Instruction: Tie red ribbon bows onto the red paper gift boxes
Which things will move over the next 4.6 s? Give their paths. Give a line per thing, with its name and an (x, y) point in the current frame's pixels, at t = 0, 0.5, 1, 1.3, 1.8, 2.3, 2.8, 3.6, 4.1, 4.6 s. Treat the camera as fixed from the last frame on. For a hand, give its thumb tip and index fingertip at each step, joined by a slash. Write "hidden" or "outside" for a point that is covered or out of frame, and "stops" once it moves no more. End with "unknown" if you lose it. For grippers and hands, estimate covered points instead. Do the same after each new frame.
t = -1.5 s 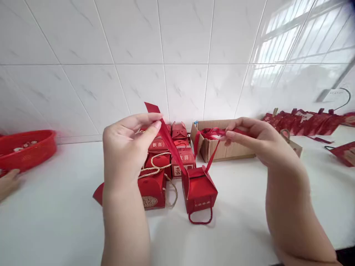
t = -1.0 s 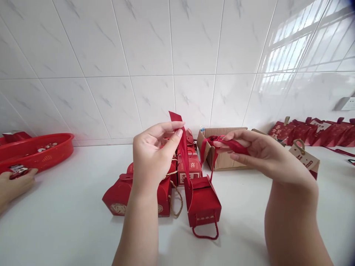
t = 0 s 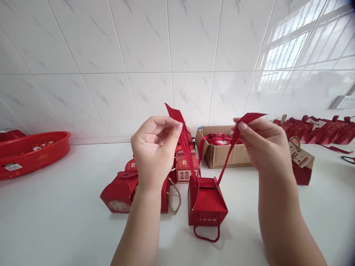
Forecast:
red paper gift box with red cord handle: (207, 202) (198, 209) (201, 209) (200, 209) (204, 209) (208, 205) (205, 202) stops
red satin ribbon: (192, 168) (187, 173) (189, 173) (189, 173) (193, 171) (194, 168) (193, 167) (202, 154) stops
left hand: (182, 126)/(180, 126) (187, 125)/(190, 121) (194, 130)/(193, 125) (196, 130)/(197, 121) (196, 130)/(198, 119) (190, 128)/(190, 116) (194, 129)/(195, 120) (207, 144)/(195, 122) (205, 134)/(201, 136) (211, 140)/(204, 132)
right hand: (240, 125)/(239, 125) (240, 124)/(236, 130) (236, 120)/(229, 129) (236, 119)/(229, 129) (241, 117)/(231, 124) (248, 114)/(238, 123) (240, 117)/(228, 126) (210, 142)/(208, 152) (209, 137)/(212, 153) (208, 136)/(205, 147)

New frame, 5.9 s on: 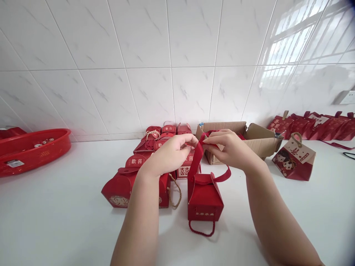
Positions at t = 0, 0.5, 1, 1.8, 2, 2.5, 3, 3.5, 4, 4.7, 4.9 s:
red paper gift box with red cord handle: (205, 198) (205, 198) (205, 198) (205, 198) (205, 198) (205, 198) (206, 202) (208, 203) (210, 206) stops
red satin ribbon: (200, 148) (204, 146) (204, 140) (209, 169) (206, 172) (208, 180) (205, 182) (207, 189) (208, 192) (211, 193) (213, 195)
left hand: (195, 149)/(202, 150) (202, 146)/(203, 148) (193, 139)/(192, 133) (162, 158)/(157, 151) (156, 164)/(152, 158) (148, 175)/(145, 169) (144, 185)/(140, 179) (130, 196)/(132, 190) (136, 202)/(137, 187) (198, 189)/(195, 191) (200, 191)/(197, 192)
right hand: (208, 146)/(200, 151) (208, 144)/(206, 154) (215, 142)/(205, 144) (256, 167)/(250, 173) (258, 173)/(250, 175) (267, 179)/(255, 178) (269, 185)/(258, 185) (273, 195)/(271, 202) (273, 188)/(270, 178) (241, 214)/(229, 200) (233, 204)/(232, 201)

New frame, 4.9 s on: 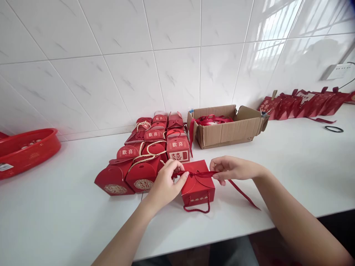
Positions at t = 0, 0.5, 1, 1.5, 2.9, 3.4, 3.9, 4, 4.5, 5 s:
red paper gift box with red cord handle: (197, 184) (200, 185) (203, 188) (202, 188) (196, 189) (196, 191) stops
red satin ribbon: (198, 174) (203, 172) (211, 169) (208, 171) (200, 165) (198, 169) (194, 172) stops
left hand: (186, 172)/(183, 174) (188, 173)/(185, 174) (209, 158)/(206, 170) (199, 158)/(199, 159) (190, 141)/(194, 142) (191, 170)/(191, 173) (195, 174)/(193, 173) (195, 175)/(193, 174) (195, 174)/(193, 172) (189, 173)/(192, 171)
right hand: (215, 179)/(215, 177) (220, 168)/(215, 172) (215, 166)/(216, 171) (205, 171)/(206, 175) (194, 171)/(197, 183) (195, 170)/(206, 165) (195, 171)/(193, 172) (195, 175)/(193, 174) (197, 176)/(194, 171) (197, 171)/(196, 171)

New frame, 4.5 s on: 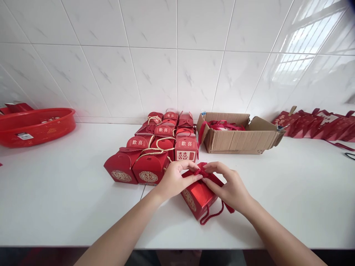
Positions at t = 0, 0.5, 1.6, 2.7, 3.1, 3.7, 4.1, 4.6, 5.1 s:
red satin ribbon: (201, 171) (201, 172) (201, 173) (198, 172) (196, 174) (197, 178) stops
left hand: (203, 176)/(200, 173) (196, 173)/(200, 172) (199, 179)/(199, 176) (193, 179)/(193, 177) (190, 180)/(191, 179) (193, 181)/(193, 179) (191, 179)/(191, 177) (198, 179)/(188, 177) (198, 181)/(189, 178)
right hand: (205, 178)/(202, 172) (206, 173)/(204, 173) (206, 177)/(202, 173) (205, 168)/(195, 162) (218, 189)/(223, 196) (196, 174)/(197, 173) (199, 173)/(202, 173) (204, 175)/(199, 176) (206, 175)/(197, 177)

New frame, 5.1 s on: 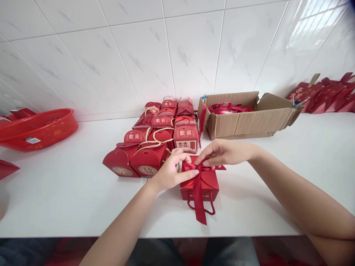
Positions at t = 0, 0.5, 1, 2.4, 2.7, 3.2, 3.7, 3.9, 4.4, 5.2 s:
red paper gift box with red cord handle: (199, 181) (198, 181) (199, 181) (198, 180) (198, 180) (198, 181) (197, 181) (196, 182) (193, 182) (192, 184)
left hand: (198, 173)/(187, 170) (196, 160)/(183, 172) (204, 167)/(198, 166) (191, 155)/(186, 171) (190, 153)/(183, 171) (190, 154)/(190, 167) (192, 159)/(181, 167) (191, 159)/(178, 165) (192, 162)/(173, 165) (196, 166)/(172, 167)
right hand: (206, 166)/(196, 169) (201, 163)/(200, 163) (198, 160)/(198, 157) (204, 151)/(214, 159) (200, 155)/(214, 157) (193, 166)/(211, 157) (195, 169)/(214, 159) (195, 165)/(212, 158) (197, 164)/(215, 156) (195, 158)/(212, 156)

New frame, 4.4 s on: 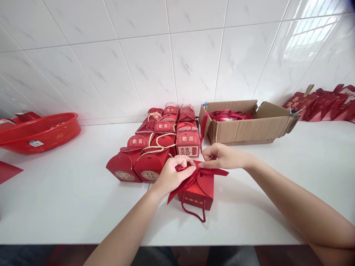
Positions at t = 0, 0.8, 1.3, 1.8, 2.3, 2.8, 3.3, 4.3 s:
red satin ribbon: (197, 170) (200, 175) (199, 172) (196, 168) (196, 169) (192, 164) (192, 164) (195, 170)
left hand: (195, 167)/(177, 169) (200, 171)/(176, 171) (199, 170)/(176, 171) (197, 165)/(177, 172) (196, 166)/(190, 172) (193, 171)/(182, 173) (187, 172)/(182, 173) (197, 167)/(181, 174)
right hand: (200, 169)/(217, 161) (199, 163)/(215, 162) (214, 183)/(202, 163) (218, 172)/(203, 161) (216, 190)/(205, 192) (190, 189)/(178, 187) (183, 189)/(183, 195) (212, 185)/(228, 191)

